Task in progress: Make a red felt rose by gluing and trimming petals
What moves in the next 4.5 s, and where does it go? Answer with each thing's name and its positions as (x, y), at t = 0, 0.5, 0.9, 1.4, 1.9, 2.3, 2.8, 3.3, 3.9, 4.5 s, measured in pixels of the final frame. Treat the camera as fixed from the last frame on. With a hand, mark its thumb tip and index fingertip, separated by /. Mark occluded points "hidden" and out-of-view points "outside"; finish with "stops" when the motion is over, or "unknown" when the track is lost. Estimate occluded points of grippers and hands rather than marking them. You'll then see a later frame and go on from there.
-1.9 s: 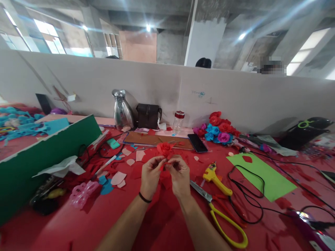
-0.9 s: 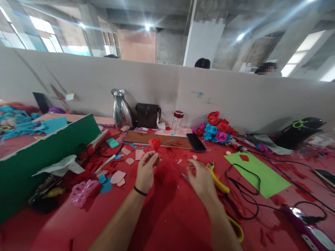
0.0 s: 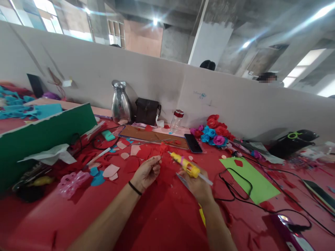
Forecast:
red felt rose: (163, 149) (168, 152) (168, 152) (168, 151) (167, 152) (169, 152) (169, 152) (157, 145) (160, 147) (164, 147)
yellow hot glue gun: (188, 167) (186, 170) (188, 170) (188, 170) (188, 172) (185, 173) (186, 173) (201, 174) (210, 180) (210, 180)
left hand: (160, 158)/(158, 158) (164, 160)/(162, 161) (165, 161)/(163, 162) (164, 162)/(163, 162) (165, 160)/(163, 161) (165, 161)/(164, 162) (165, 161)/(164, 163) (157, 153)/(154, 154) (159, 155)/(155, 156) (164, 157)/(161, 156)
right hand: (182, 170)/(183, 173) (179, 173)/(179, 178) (180, 172)/(179, 177) (179, 173)/(181, 177) (181, 174)/(181, 178) (178, 175)/(180, 179) (179, 174)/(181, 178) (203, 181)/(203, 178) (173, 175)/(168, 172) (164, 162)/(166, 161)

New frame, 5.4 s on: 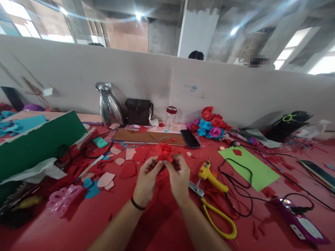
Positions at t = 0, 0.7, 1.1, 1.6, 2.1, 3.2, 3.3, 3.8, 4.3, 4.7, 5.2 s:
red felt rose: (164, 151) (165, 151) (160, 153) (159, 154) (163, 152) (161, 152) (162, 151) (163, 153) (163, 156) (164, 160) (163, 159)
left hand: (164, 163)/(161, 160) (165, 164)/(163, 160) (163, 167)/(159, 163) (163, 170)/(162, 163) (163, 163)/(160, 160) (158, 160)/(154, 160) (157, 159)/(152, 160) (154, 158)/(151, 160) (152, 159)/(149, 157) (162, 167)/(157, 159) (165, 169)/(159, 157)
right hand: (165, 160)/(168, 160) (166, 160)/(170, 159) (165, 165)/(165, 161) (161, 168)/(159, 166) (167, 165)/(165, 163) (166, 164)/(163, 164) (165, 164)/(163, 163) (164, 164)/(162, 165) (165, 165)/(162, 166) (165, 166)/(161, 164) (163, 166)/(159, 162)

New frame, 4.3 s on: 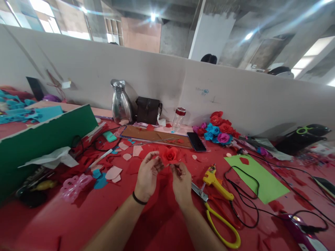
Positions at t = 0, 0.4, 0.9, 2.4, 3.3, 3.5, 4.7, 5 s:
red felt rose: (170, 156) (171, 160) (171, 159) (177, 159) (176, 155) (176, 154) (174, 170) (178, 186)
left hand: (161, 157)/(158, 155) (170, 167)/(165, 158) (174, 168)/(168, 156) (174, 168)/(171, 164) (172, 164)/(168, 159) (172, 164)/(169, 159) (171, 171)/(167, 168) (174, 178)/(171, 169)
right hand: (171, 165)/(169, 166) (172, 166)/(168, 164) (171, 166)/(166, 161) (185, 159)/(183, 161) (172, 164)/(171, 162) (172, 164)/(172, 162) (191, 159)/(184, 164) (188, 158)/(176, 174)

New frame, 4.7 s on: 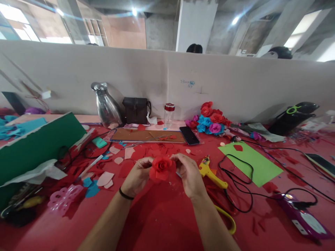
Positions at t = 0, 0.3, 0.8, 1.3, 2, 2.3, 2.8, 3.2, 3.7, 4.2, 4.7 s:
red felt rose: (162, 169) (165, 185) (164, 173) (162, 173) (161, 172) (164, 165) (160, 159) (156, 155) (161, 157) (161, 159) (162, 160)
left hand: (160, 170)/(156, 167) (161, 177)/(159, 168) (153, 169)/(158, 167) (153, 170)/(162, 169) (154, 169)/(161, 167) (157, 165)/(160, 161) (159, 169)/(156, 162) (156, 164)/(151, 158) (158, 166)/(154, 160) stops
right hand: (177, 155)/(172, 161) (174, 155)/(163, 172) (175, 160)/(167, 168) (168, 172)/(163, 171) (172, 169)/(161, 169) (181, 157)/(173, 157) (168, 158)/(168, 160) (167, 163)/(165, 162) (169, 163)/(166, 158) (170, 165)/(167, 160) (169, 168)/(163, 163)

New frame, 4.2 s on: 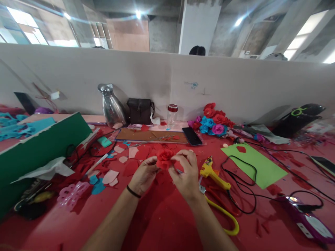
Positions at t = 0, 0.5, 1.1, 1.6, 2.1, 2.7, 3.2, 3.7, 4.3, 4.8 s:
red felt rose: (165, 158) (166, 160) (165, 161) (159, 157) (155, 149) (163, 153) (160, 152) (164, 153) (154, 148) (154, 149)
left hand: (162, 167)/(160, 159) (160, 167)/(159, 159) (160, 167)/(160, 159) (157, 163)/(154, 155) (156, 159)/(149, 159) (163, 162)/(158, 161) (162, 162)/(157, 162) (163, 162)/(158, 160) (155, 158)/(149, 157) (156, 158)/(149, 158)
right hand: (174, 164)/(171, 160) (173, 167)/(167, 162) (170, 167)/(164, 164) (174, 172)/(170, 169) (165, 165)/(162, 163) (162, 163)/(162, 162) (162, 165)/(161, 162) (161, 165)/(161, 160) (164, 164)/(165, 162) (221, 163)/(208, 172)

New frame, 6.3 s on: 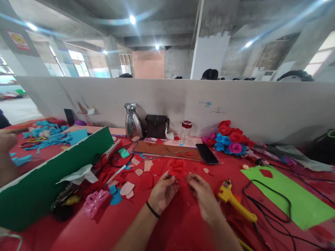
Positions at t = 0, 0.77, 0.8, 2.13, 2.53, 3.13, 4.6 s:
red felt rose: (176, 167) (186, 169) (185, 169) (182, 169) (183, 170) (179, 167) (176, 164)
left hand: (177, 178)/(171, 176) (182, 182)/(178, 174) (181, 182)/(178, 174) (176, 175)/(175, 175) (179, 178)/(177, 174) (180, 178)/(177, 174) (177, 175)/(173, 174)
right hand: (189, 178)/(191, 180) (181, 179)/(180, 180) (181, 178)/(179, 179) (179, 179)/(176, 180) (179, 179)/(177, 180) (179, 180)/(177, 179) (221, 209)/(209, 212)

